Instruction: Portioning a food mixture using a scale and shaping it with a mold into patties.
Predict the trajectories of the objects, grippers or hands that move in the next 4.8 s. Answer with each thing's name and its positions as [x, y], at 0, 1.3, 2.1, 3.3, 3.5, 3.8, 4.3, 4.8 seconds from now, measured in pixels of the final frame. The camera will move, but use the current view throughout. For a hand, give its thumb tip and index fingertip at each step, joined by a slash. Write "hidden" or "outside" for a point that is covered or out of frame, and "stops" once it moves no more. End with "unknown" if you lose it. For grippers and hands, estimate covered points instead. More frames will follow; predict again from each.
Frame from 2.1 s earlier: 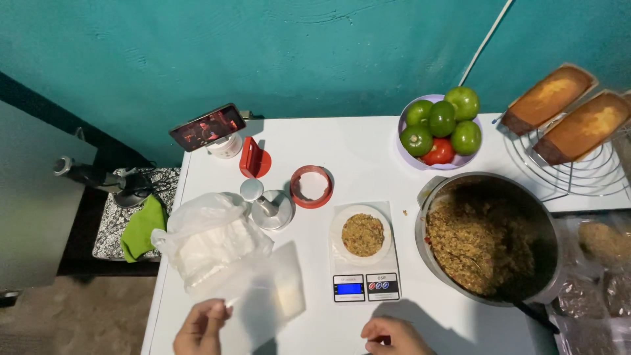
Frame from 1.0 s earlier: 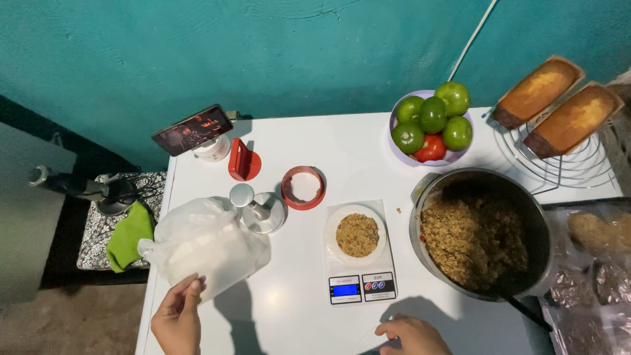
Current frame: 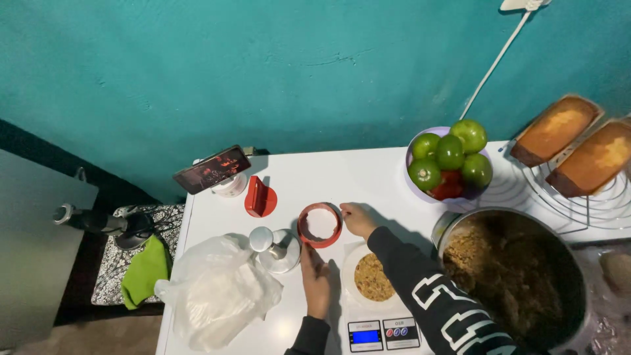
red ring mold: [319, 225] [382, 270] stops
left hand: [325, 264]/[305, 243] [332, 323]/[325, 296] [346, 325]/[341, 296] [390, 309]/[362, 248] [389, 311]/[362, 250] [337, 287]/[312, 249] [279, 328]/[273, 306] [265, 337]/[262, 316]
right hand: [343, 210]/[341, 208] [390, 303]/[384, 293] [383, 305]/[378, 296] [384, 305]/[381, 298] [382, 306]/[382, 300] [425, 339]/[419, 310] outside/[404, 324] outside/[411, 332]

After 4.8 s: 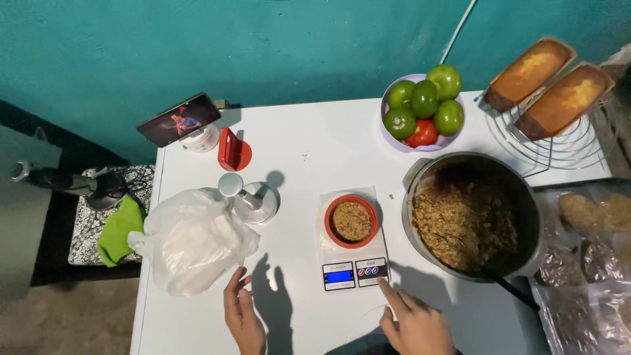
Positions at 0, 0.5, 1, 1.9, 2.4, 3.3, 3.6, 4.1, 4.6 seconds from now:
red ring mold: [351, 221] [351, 221] [348, 222] [341, 176] [317, 173] [290, 159] stops
clear plastic sheet with food stains: [349, 222] [349, 222] [349, 222] [349, 222] [349, 222] [349, 222] [348, 220] [334, 234] [345, 246]
round brown patty: [351, 221] [351, 221] [351, 221] [351, 221] [351, 221] [351, 221] [348, 222] [331, 234] [344, 245]
left hand: [243, 288]/[239, 269] [237, 296]/[238, 280] [320, 259]/[305, 230] [308, 264]/[288, 236] [321, 205]/[282, 183] [303, 222]/[306, 221] [317, 203]/[316, 203] [295, 225]/[303, 222] [296, 243]/[334, 223]
right hand: [390, 311]/[383, 275] [394, 323]/[388, 297] [343, 253]/[357, 193] [361, 163]/[336, 164] [343, 147]/[302, 183] [360, 200]/[355, 203] [376, 255]/[385, 238] [366, 249]/[367, 247] [388, 244]/[390, 251]

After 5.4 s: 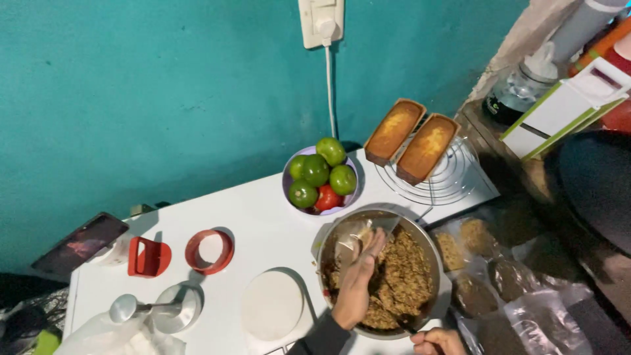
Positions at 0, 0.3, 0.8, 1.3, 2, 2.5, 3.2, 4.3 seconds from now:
black-handled metal spoon: [406, 328] [416, 339] [430, 313] [417, 281] [443, 296] [434, 292] [430, 296] [430, 296]
clear plastic sheet with food stains: [355, 247] [397, 251] [399, 243] [402, 252] [385, 249] [357, 262] [268, 323] [258, 322]
left hand: [362, 258]/[377, 235] [386, 255]/[395, 243] [380, 245]/[397, 239] [383, 248]/[404, 243] [363, 235]/[386, 224] [300, 254]/[313, 224] [226, 342]/[230, 311] outside
right hand: [423, 343]/[426, 336] outside/[426, 343] [466, 333]/[453, 318] [451, 288]/[434, 273] [474, 304]/[457, 288] [452, 294]/[454, 291] [308, 341]/[307, 318] outside/[321, 351]

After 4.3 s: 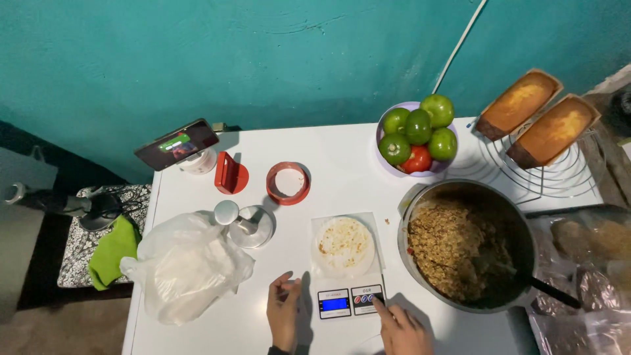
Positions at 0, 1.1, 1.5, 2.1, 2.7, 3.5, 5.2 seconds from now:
red ring mold: [288, 183] [288, 183] [288, 184] [340, 225] [349, 249] stops
left hand: [298, 282]/[291, 275] [311, 219]/[274, 191] [309, 192]/[252, 176] [349, 249]/[287, 219] [323, 296]/[271, 276] [293, 304]/[263, 290] [190, 183]/[184, 164]
right hand: [389, 320]/[381, 297] [395, 340]/[383, 312] [377, 322]/[368, 301] [359, 252]/[354, 241] [358, 280]/[352, 266] [385, 329]/[375, 300] [393, 321]/[388, 302]

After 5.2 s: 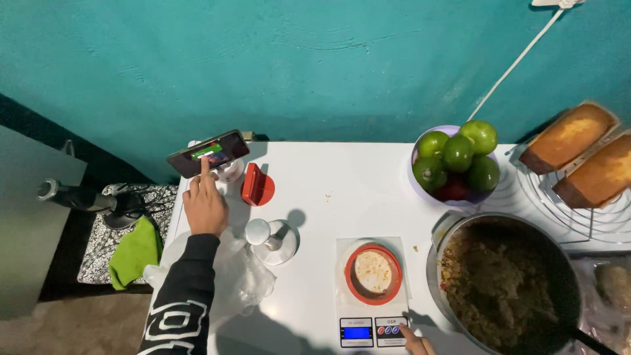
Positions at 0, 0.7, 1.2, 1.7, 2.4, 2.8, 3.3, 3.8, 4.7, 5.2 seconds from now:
black-handled metal spoon: [572, 332] [572, 332] hidden hidden [560, 327] [555, 352] [511, 335] [518, 321] [413, 320] [546, 282]
left hand: [215, 193]/[211, 173] [208, 204]/[196, 168] [229, 294]/[206, 258] [386, 341]/[384, 326] [444, 332]/[411, 282] [347, 325]/[342, 309] [335, 336]/[330, 331] [331, 333]/[325, 329] [310, 334]/[302, 331] [355, 346]/[352, 339]
right hand: [407, 349]/[403, 328] [423, 349]/[413, 334] unknown

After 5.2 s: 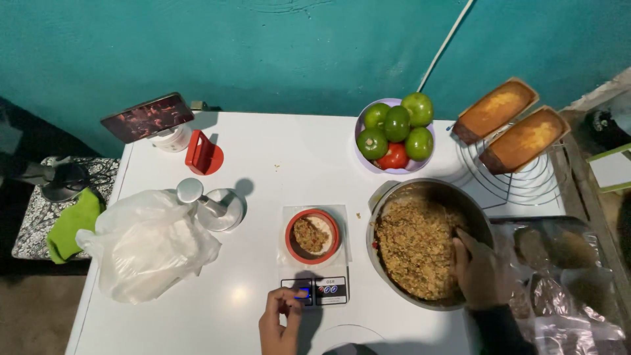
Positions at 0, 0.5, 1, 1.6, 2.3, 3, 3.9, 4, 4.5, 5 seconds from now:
black-handled metal spoon: [454, 233] [411, 229] [436, 248] [326, 254] [320, 259] [326, 243] [416, 239] [409, 239] [431, 257] [441, 253]
left hand: [294, 303]/[291, 297] [285, 304]/[281, 296] [271, 301]/[267, 292] [235, 308]/[230, 299] [301, 263]/[268, 222] [321, 260]/[287, 206] [270, 266]/[220, 225] [253, 273]/[206, 240] [226, 284]/[200, 257] [215, 286]/[197, 263]
right hand: [454, 241]/[457, 232] [418, 232]/[420, 229] [450, 260]/[440, 254] [335, 272]/[333, 256] [330, 271]/[328, 256] [333, 258]/[333, 244] [422, 251]/[431, 247] [411, 249]/[419, 246] [441, 269]/[438, 268] [458, 274]/[448, 268]

